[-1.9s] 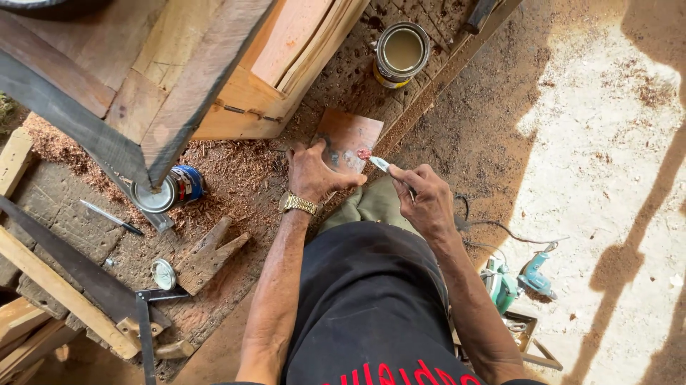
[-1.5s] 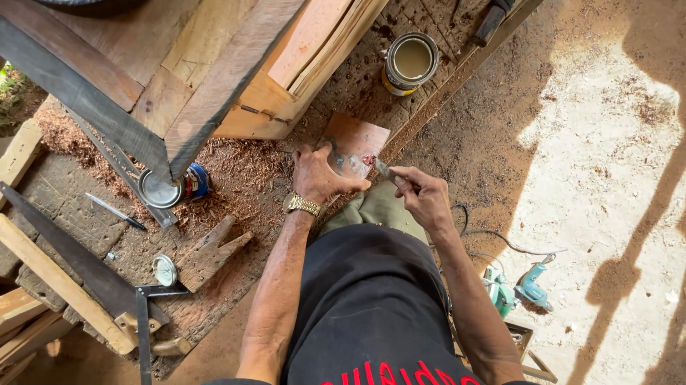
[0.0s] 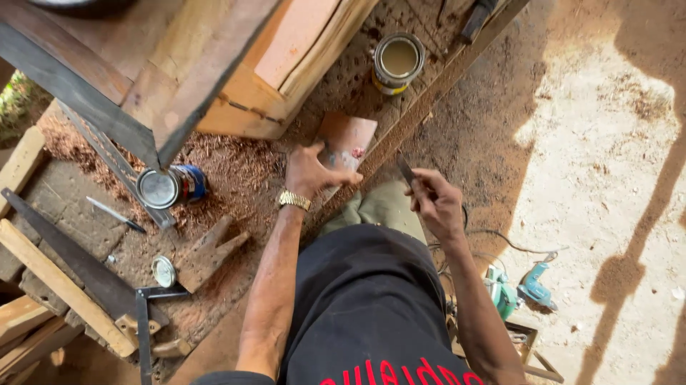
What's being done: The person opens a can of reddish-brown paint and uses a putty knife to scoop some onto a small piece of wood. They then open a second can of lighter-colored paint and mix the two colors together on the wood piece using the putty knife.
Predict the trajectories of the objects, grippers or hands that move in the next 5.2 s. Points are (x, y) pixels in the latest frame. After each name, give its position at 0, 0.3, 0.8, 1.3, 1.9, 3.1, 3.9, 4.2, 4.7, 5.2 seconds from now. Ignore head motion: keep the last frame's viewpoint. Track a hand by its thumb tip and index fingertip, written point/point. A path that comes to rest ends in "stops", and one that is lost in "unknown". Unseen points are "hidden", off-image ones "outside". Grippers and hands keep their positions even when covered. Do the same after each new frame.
small square wooden mixing board: (344, 142) (348, 147) (329, 146) (327, 134) (327, 134) (327, 134) (327, 134) (327, 134) (327, 134) (338, 139)
narrow metal putty knife: (420, 190) (390, 185) (467, 214) (460, 186) (436, 199) (453, 141) (446, 110) (458, 102) (441, 98) (431, 107)
open yellow can of light-colored paint: (397, 62) (397, 62) (397, 62) (397, 62) (397, 62) (406, 74) (403, 77) (402, 76) (395, 72) (395, 72)
left hand: (357, 184)/(317, 150) (361, 185)/(320, 149) (353, 180)/(305, 143) (353, 182)/(326, 164) (398, 120)/(369, 61) (410, 109)/(402, 67) (403, 110)/(406, 63) (403, 109)/(406, 63) (368, 173)/(335, 115) (356, 179)/(320, 131)
right hand: (410, 186)/(407, 175) (389, 181)/(384, 175) (465, 210)/(465, 204) (471, 175)/(450, 168) (440, 164)/(428, 155) (431, 123)/(438, 119) (423, 106)/(425, 99) (440, 105)/(441, 102) (430, 105)/(430, 92) (422, 109)/(421, 96)

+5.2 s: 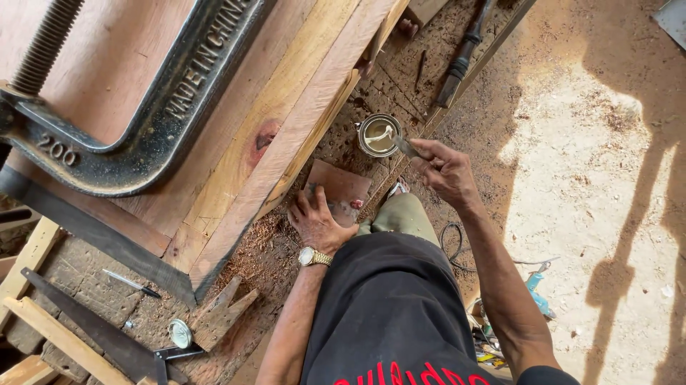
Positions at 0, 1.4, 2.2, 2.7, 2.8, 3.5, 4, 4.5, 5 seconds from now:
small square wooden mixing board: (337, 192) (354, 176) (357, 168) (363, 171) (362, 171) (361, 171) (360, 171) (360, 171) (343, 197)
narrow metal putty knife: (423, 158) (425, 152) (422, 185) (419, 203) (418, 202) (437, 210) (419, 204) (435, 219) (466, 177)
left hand: (357, 225)/(318, 185) (374, 214)/(334, 176) (376, 207)/(334, 169) (382, 208)/(338, 174) (383, 208)/(339, 173) (383, 210)/(338, 176) (384, 209)/(339, 177) (384, 209)/(338, 181) (357, 233)/(325, 197)
right hand: (415, 162)/(413, 148) (422, 156)/(418, 143) (423, 187)/(418, 174) (410, 204)/(408, 190) (409, 204)/(407, 190) (417, 207)/(417, 191) (406, 205)/(403, 189) (420, 215)/(414, 200) (433, 165)/(434, 160)

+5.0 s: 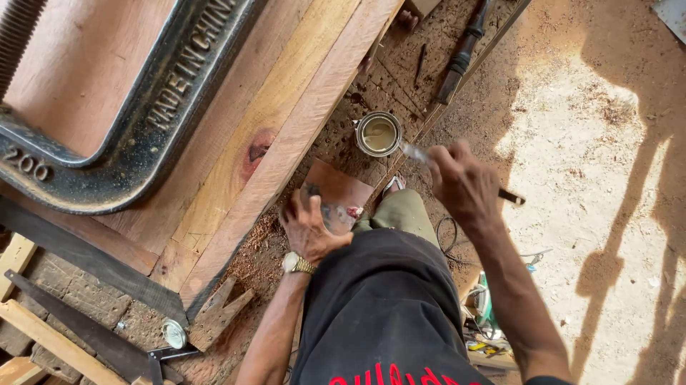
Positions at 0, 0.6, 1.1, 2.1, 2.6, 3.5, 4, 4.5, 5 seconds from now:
small square wooden mixing board: (337, 195) (312, 187) (312, 187) (312, 187) (312, 187) (312, 187) (339, 192) (336, 195) (326, 198)
narrow metal putty knife: (461, 173) (432, 119) (452, 158) (436, 148) (419, 146) (421, 150) (412, 157) (403, 156) (404, 152)
left hand: (351, 231)/(318, 194) (388, 155)/(356, 110) (399, 153)/(373, 106) (388, 153)/(372, 112) (381, 158)/(379, 120) (351, 228)/(309, 174) (349, 224)/(313, 176) stops
right hand: (427, 161)/(429, 156) (400, 126)/(416, 135) (425, 144)/(434, 154) (405, 143)/(410, 137) (408, 142)/(408, 144) (410, 162)/(407, 145) (408, 159)/(403, 147) (402, 157)/(397, 147) (403, 155)/(399, 144)

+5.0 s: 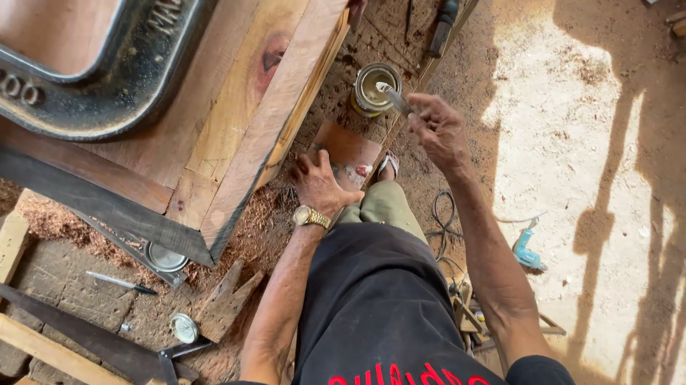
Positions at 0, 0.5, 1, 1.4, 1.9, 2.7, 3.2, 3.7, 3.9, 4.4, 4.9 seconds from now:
small square wooden mixing board: (344, 158) (355, 154) (358, 152) (355, 153) (353, 150) (357, 147) (356, 146) (354, 150) (348, 149) (332, 147) (332, 147)
narrow metal putty knife: (414, 113) (404, 188) (399, 192) (406, 191) (411, 188) (392, 190) (395, 184) (416, 188) (439, 179) (436, 112) (435, 119)
left hand: (359, 195)/(322, 149) (370, 194)/(328, 155) (372, 190)/(330, 159) (373, 191)/(328, 161) (371, 188)/(328, 161) (372, 184)/(330, 162) (373, 185)/(329, 165) (370, 190)/(328, 163) (369, 190)/(327, 163) (353, 188)/(316, 155) (361, 191)/(327, 147)
right hand: (413, 117)/(408, 106) (397, 191)/(396, 178) (386, 188)/(388, 177) (394, 193)/(395, 179) (399, 183)/(400, 169) (385, 185)/(385, 171) (384, 183)/(384, 168) (400, 190)/(393, 176) (425, 167)/(417, 158) (403, 105)/(414, 113) (407, 109)/(402, 104)

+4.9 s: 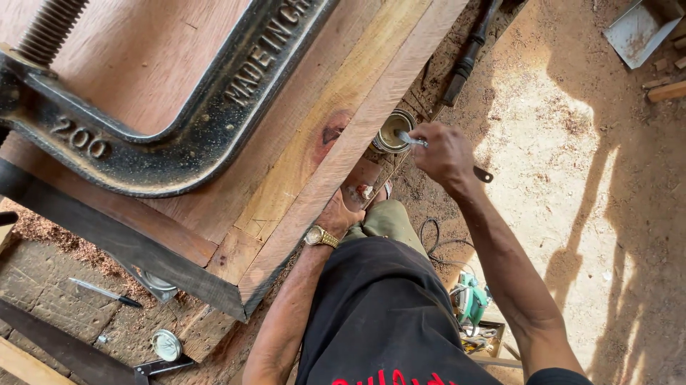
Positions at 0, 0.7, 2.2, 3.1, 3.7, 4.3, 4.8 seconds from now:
narrow metal putty knife: (445, 155) (421, 161) (422, 168) (422, 214) (412, 218) (418, 218) (401, 224)
left hand: (364, 216)/(334, 170) (377, 222)/(337, 196) (376, 221)/(339, 191) (380, 221)/(338, 193) (381, 219)/(340, 193) (377, 223)/(336, 194) (375, 223)/(336, 195)
right hand: (418, 143)/(413, 137) (415, 167)/(418, 158) (423, 162)/(420, 151) (412, 212)/(408, 198) (399, 216)/(399, 203) (404, 219)/(402, 208) (394, 219)/(390, 211)

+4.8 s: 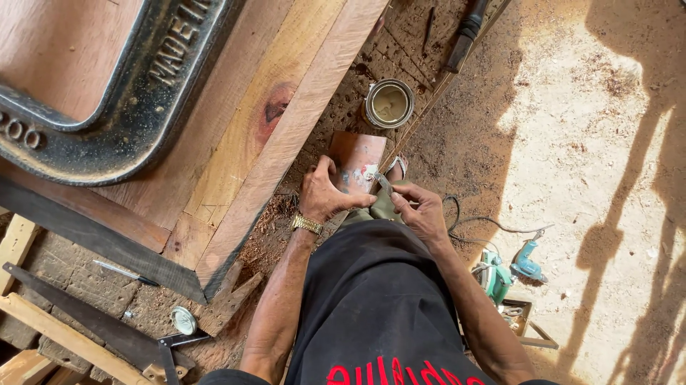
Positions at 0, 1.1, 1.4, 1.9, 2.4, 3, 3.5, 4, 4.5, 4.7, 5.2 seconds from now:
small square wooden mixing board: (356, 164) (341, 154) (341, 154) (341, 154) (341, 154) (341, 154) (342, 161) (349, 160) stops
narrow metal putty knife: (402, 201) (459, 162) (450, 122) (440, 100) (420, 124) (411, 137) (413, 139) (408, 146) (412, 147) (410, 142) (408, 160)
left hand: (372, 200)/(333, 172) (363, 193)/(331, 153) (375, 158)/(341, 124) (396, 121)/(365, 75) (360, 177)/(319, 132) (349, 203)/(312, 151) (359, 198)/(320, 146) (362, 197)/(322, 146) stops
right hand: (394, 196)/(391, 187) (427, 148)/(431, 143) (423, 108)/(426, 115) (407, 90)/(407, 100) (410, 126)/(415, 119) (404, 143)/(406, 126) (406, 141)/(404, 129) (406, 136)/(401, 126) (406, 137)/(405, 123) (404, 141)/(401, 126) (405, 157)/(404, 145)

